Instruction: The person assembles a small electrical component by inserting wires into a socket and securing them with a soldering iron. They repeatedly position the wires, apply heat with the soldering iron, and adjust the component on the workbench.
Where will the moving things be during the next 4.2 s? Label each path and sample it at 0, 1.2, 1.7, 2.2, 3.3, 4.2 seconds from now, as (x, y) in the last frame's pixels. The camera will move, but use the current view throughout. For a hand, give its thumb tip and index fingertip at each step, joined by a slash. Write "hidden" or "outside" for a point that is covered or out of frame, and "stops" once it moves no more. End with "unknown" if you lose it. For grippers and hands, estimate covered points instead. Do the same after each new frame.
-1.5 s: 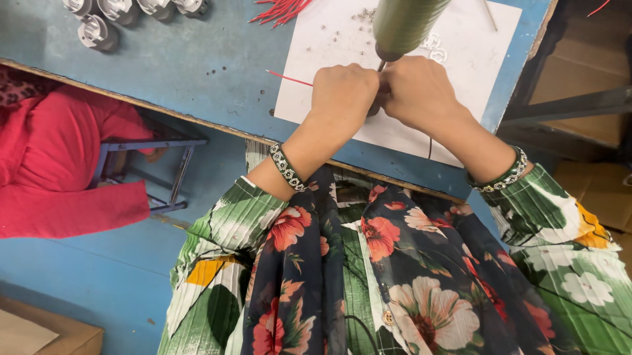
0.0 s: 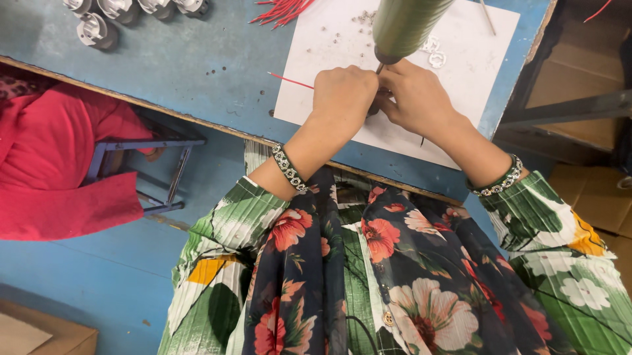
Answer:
round gray socket with red and black wires: (378, 101) (375, 111) (355, 104) (342, 120) (325, 132) (313, 126)
left hand: (366, 98)/(361, 98) (353, 105)/(353, 103) (331, 96)/(331, 95) (327, 124)/(322, 121) (310, 149)/(316, 140) (293, 140)/(302, 133)
right hand: (379, 100)/(381, 89) (365, 126)/(369, 88) (340, 119)/(347, 81) (335, 139)/(338, 108) (331, 150)/(339, 125) (318, 143)/(318, 109)

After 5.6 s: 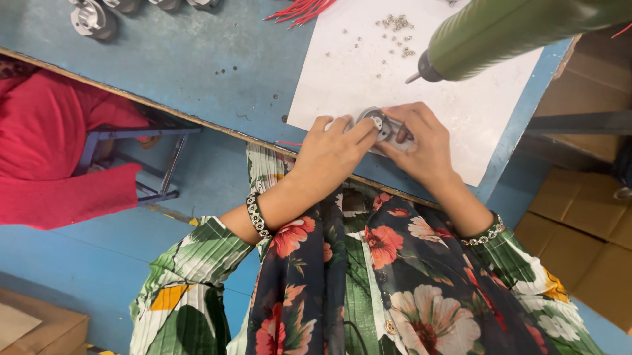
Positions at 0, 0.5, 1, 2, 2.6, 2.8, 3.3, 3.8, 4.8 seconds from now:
green electric screwdriver: (504, 32) (504, 32) (504, 32) (503, 41) (499, 37) (505, 37) (505, 42) (481, 42) (412, 150)
round gray socket with red and black wires: (376, 124) (368, 129) (364, 135) (356, 136) (352, 135) (350, 136) (349, 140) (340, 142) (326, 141)
left hand: (358, 148)/(369, 130) (351, 155)/(364, 134) (347, 158)/(360, 139) (340, 157)/(350, 142) (335, 156)/(343, 145) (334, 157)/(342, 145) (333, 162)/(340, 150) (325, 160)/(330, 151) (312, 157)/(314, 157)
right hand: (375, 141)/(386, 111) (382, 152)/(391, 113) (375, 88)/(374, 80) (400, 104)/(401, 98) (391, 99)/(391, 90) (397, 98)/(398, 91) (401, 102)/(400, 80) (558, 82)/(519, 33) (475, 296)/(384, 112)

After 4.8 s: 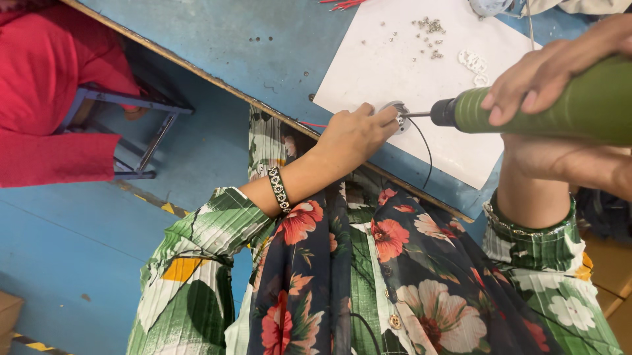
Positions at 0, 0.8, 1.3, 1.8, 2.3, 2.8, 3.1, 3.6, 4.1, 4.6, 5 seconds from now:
green electric screwdriver: (553, 104) (542, 104) (536, 98) (551, 96) (554, 103) (561, 88) (554, 94) (547, 88) (546, 84) (543, 76) (549, 78)
round gray socket with red and black wires: (396, 116) (396, 118) (394, 118) (393, 115) (393, 112) (394, 108) stops
left hand: (378, 131)/(381, 130) (378, 134)/(383, 131) (379, 133)/(383, 131) (375, 132)/(381, 127) (374, 125)/(380, 121) (374, 123)/(378, 119) (374, 121)/(381, 116) (375, 120)/(381, 116) (375, 120)/(381, 117) (376, 122)/(380, 116) (375, 116)/(381, 114)
right hand: outside/(596, 43) (612, 157)/(548, 61) (602, 151)/(529, 55) outside/(574, 56) outside/(560, 76) outside/(593, 59) outside/(578, 53) (630, 141)/(575, 22) (617, 148)/(560, 19) (607, 125)/(543, 26) (610, 125)/(539, 34)

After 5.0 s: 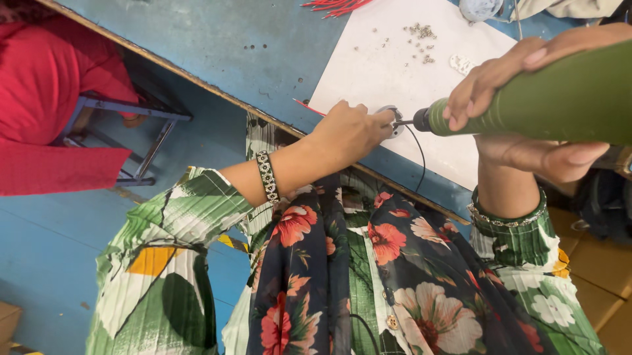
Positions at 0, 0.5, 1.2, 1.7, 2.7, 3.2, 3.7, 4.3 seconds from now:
green electric screwdriver: (543, 103) (537, 94) (563, 94) (585, 90) (598, 77) (596, 104) (573, 70) (565, 38)
round gray socket with red and black wires: (390, 121) (389, 118) (389, 117) (391, 119) (375, 99) (368, 99) stops
left hand: (373, 135)/(379, 132) (374, 129)/(377, 128) (371, 132)/(377, 128) (392, 144)/(397, 92) (373, 116)/(376, 67) (399, 49)/(397, 46) (371, 69)/(369, 70) (370, 71)/(371, 77)
right hand: (603, 157)/(531, 68) (612, 142)/(535, 47) outside/(567, 64) outside/(606, 62) outside/(628, 30) outside/(626, 76) outside outside/(625, 16)

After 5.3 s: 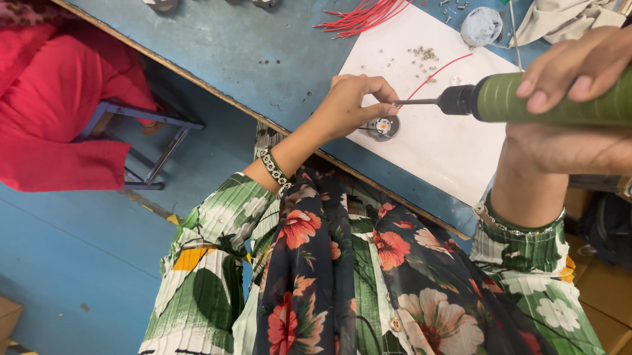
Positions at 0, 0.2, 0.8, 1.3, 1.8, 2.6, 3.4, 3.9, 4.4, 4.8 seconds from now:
green electric screwdriver: (543, 99) (543, 99) (548, 102) (546, 111) (542, 128) (528, 114) (532, 115) (534, 117) stops
round gray socket with red and black wires: (383, 126) (383, 126) (383, 126) (387, 121) (389, 127) (393, 122) stops
left hand: (395, 112)/(392, 106) (392, 110)/(392, 105) (393, 113)/(399, 83) (376, 132)/(388, 120) (379, 140)/(386, 125) (393, 118)/(392, 108) (387, 110)/(392, 102) (397, 117)/(396, 111) (397, 118)/(397, 100) (386, 150)/(394, 122)
right hand: outside/(587, 89) outside/(583, 89) outside/(574, 91) outside/(570, 99) outside/(591, 92) outside/(542, 101) outside/(546, 103) outside/(546, 113) stops

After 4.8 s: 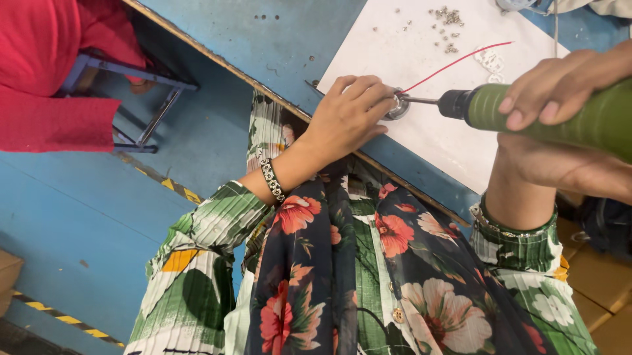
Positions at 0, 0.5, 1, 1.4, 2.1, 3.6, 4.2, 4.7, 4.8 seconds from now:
green electric screwdriver: (548, 110) (559, 105) (579, 79) (597, 15) (597, 15) (597, 89) (573, 97) (570, 94) (569, 93)
round gray socket with red and black wires: (396, 105) (391, 101) (394, 104) (393, 102) (393, 112) (412, 105) (418, 105) stops
left hand: (383, 131)/(394, 101) (387, 121)/(389, 85) (382, 121)/(388, 99) (375, 113)/(383, 104) (370, 112)/(380, 113) (393, 108)/(398, 106) (399, 108)/(404, 107) stops
right hand: outside/(564, 107) outside/(608, 98) (624, 127)/(600, 76) (380, 134)/(407, 95) (380, 131)/(401, 101) outside outside/(608, 72) outside/(589, 71) outside/(589, 66)

